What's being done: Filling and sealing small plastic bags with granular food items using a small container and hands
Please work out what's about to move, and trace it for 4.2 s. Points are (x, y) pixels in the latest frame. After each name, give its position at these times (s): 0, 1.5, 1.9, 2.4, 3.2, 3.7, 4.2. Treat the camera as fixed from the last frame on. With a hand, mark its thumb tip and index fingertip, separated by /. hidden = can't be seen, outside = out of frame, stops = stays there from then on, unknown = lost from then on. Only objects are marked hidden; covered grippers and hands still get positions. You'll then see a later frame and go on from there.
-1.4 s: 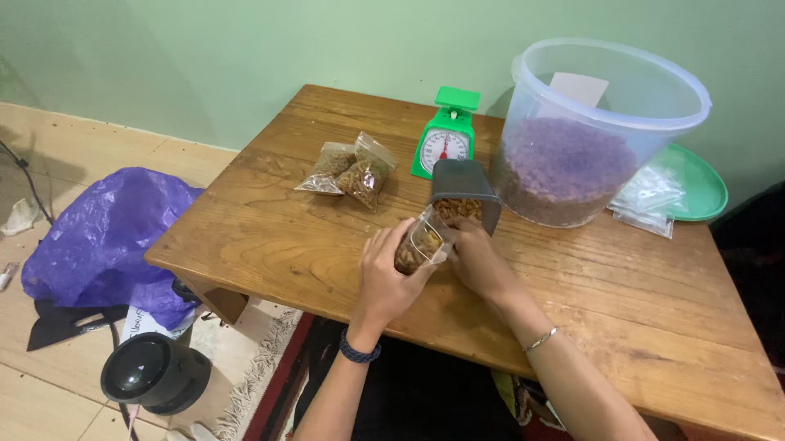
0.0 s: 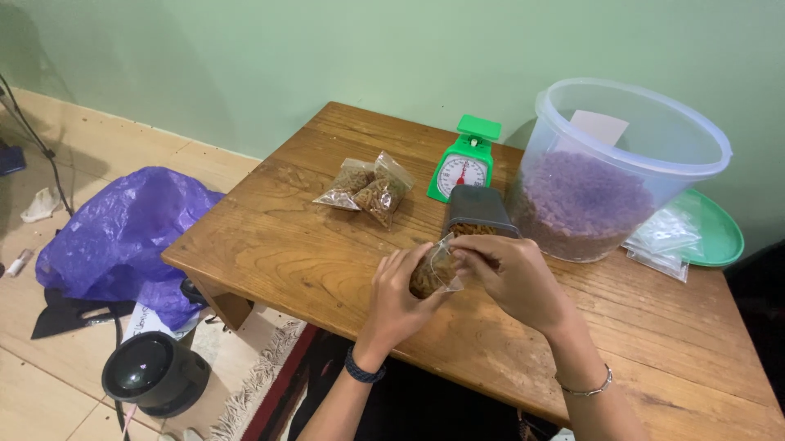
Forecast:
left hand: (444, 291)/(433, 244) (457, 280)/(431, 241) (453, 285)/(432, 245) (455, 283)/(430, 244) (454, 282)/(428, 244) (458, 284)/(432, 245) (452, 282)/(431, 243)
right hand: (463, 255)/(449, 245) (467, 244)/(459, 246) (472, 245)/(469, 234) (459, 248)/(452, 237) (463, 250)/(455, 244) (462, 249)/(452, 247) (450, 257)/(456, 253)

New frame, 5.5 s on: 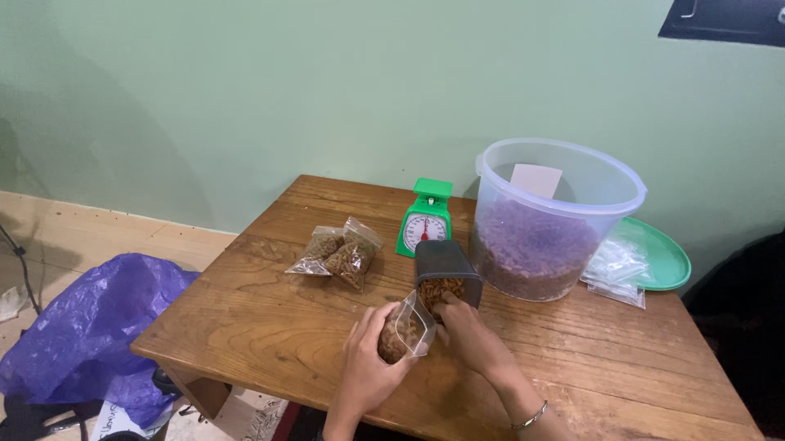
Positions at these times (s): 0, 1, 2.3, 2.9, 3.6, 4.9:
right hand: (436, 328)/(437, 328) (432, 315)/(430, 302) (433, 336)/(426, 326) (440, 319)/(432, 310) (452, 298)/(449, 277) (436, 314)/(426, 309)

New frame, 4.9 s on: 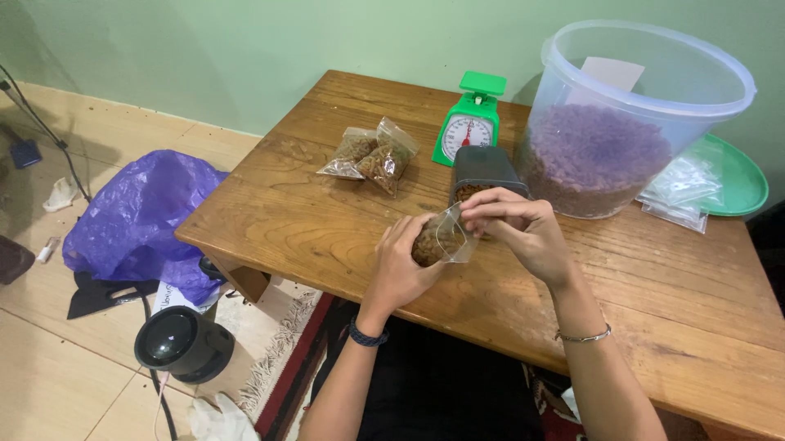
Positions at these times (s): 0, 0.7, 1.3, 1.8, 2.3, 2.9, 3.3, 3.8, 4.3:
right hand: (475, 221)/(465, 215) (484, 244)/(482, 235) (458, 235)/(456, 217) (457, 220)/(457, 210) (481, 211)/(478, 198) (478, 221)/(473, 205) (479, 222)/(475, 210) (477, 221)/(472, 210) (478, 227)/(475, 215)

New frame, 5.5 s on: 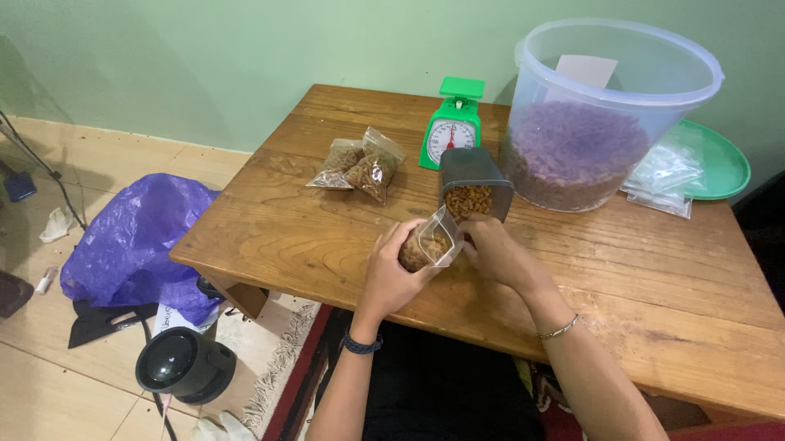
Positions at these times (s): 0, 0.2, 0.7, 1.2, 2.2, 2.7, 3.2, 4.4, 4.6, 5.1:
left hand: (447, 267)/(429, 221) (447, 268)/(428, 223) (445, 268)/(427, 223) (436, 267)/(428, 222) (428, 266)/(417, 213) (444, 260)/(427, 228) (443, 258)/(426, 228) (437, 262)/(424, 232) stops
right hand: (461, 243)/(461, 243) (472, 243)/(471, 241) (471, 214)/(468, 201) (445, 224)/(449, 210) (462, 207)/(459, 198) (453, 221)/(453, 206) (438, 230)/(436, 219) (445, 217)/(446, 197) (454, 222)/(445, 208) (462, 209)/(461, 193)

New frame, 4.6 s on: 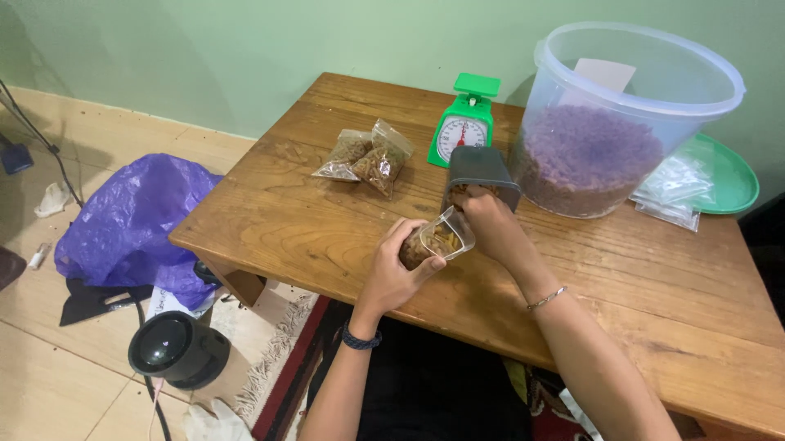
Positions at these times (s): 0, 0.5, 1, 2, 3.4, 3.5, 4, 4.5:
small clear zip bag of brown snacks: (435, 241) (432, 240) (419, 232) stops
left hand: (448, 263)/(434, 231) (444, 260)/(432, 230) (429, 248)/(419, 222) (440, 255)/(423, 221) (440, 255)/(419, 224) (439, 255)/(419, 224) (435, 252)/(418, 219) (441, 253)/(423, 224)
right hand: (460, 221)/(453, 206) (473, 209)/(473, 192) (457, 225)/(467, 225) (458, 222)/(451, 214) (441, 215)/(431, 213) (443, 207)/(437, 201) (465, 227)/(469, 215) (453, 212)/(448, 201)

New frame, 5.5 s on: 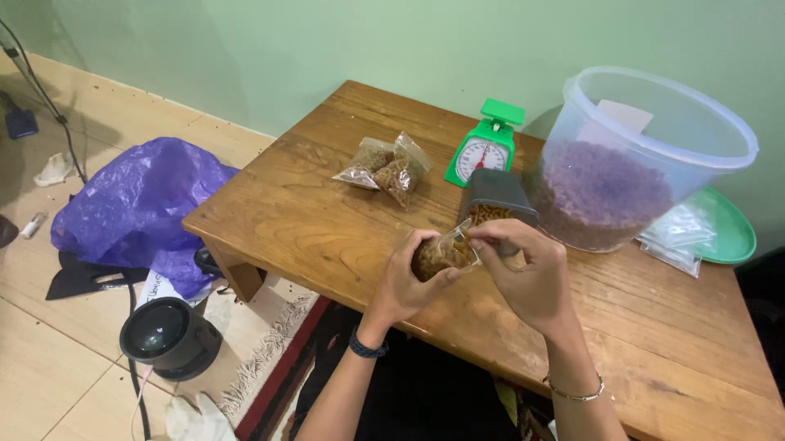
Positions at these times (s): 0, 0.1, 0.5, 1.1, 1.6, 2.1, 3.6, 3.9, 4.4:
left hand: (463, 273)/(443, 238) (462, 272)/(441, 238) (452, 262)/(436, 234) (458, 266)/(443, 240) (458, 266)/(443, 238) (455, 264)/(436, 235) (463, 268)/(440, 238) (459, 266)/(440, 239) (457, 265)/(442, 239)
right hand: (472, 242)/(469, 235) (468, 241)/(466, 235) (476, 239)/(475, 233) (483, 231)/(479, 230) (472, 239)/(469, 231) (481, 256)/(479, 257) (495, 224)/(493, 215) (462, 231)/(456, 229) (485, 226)/(481, 231)

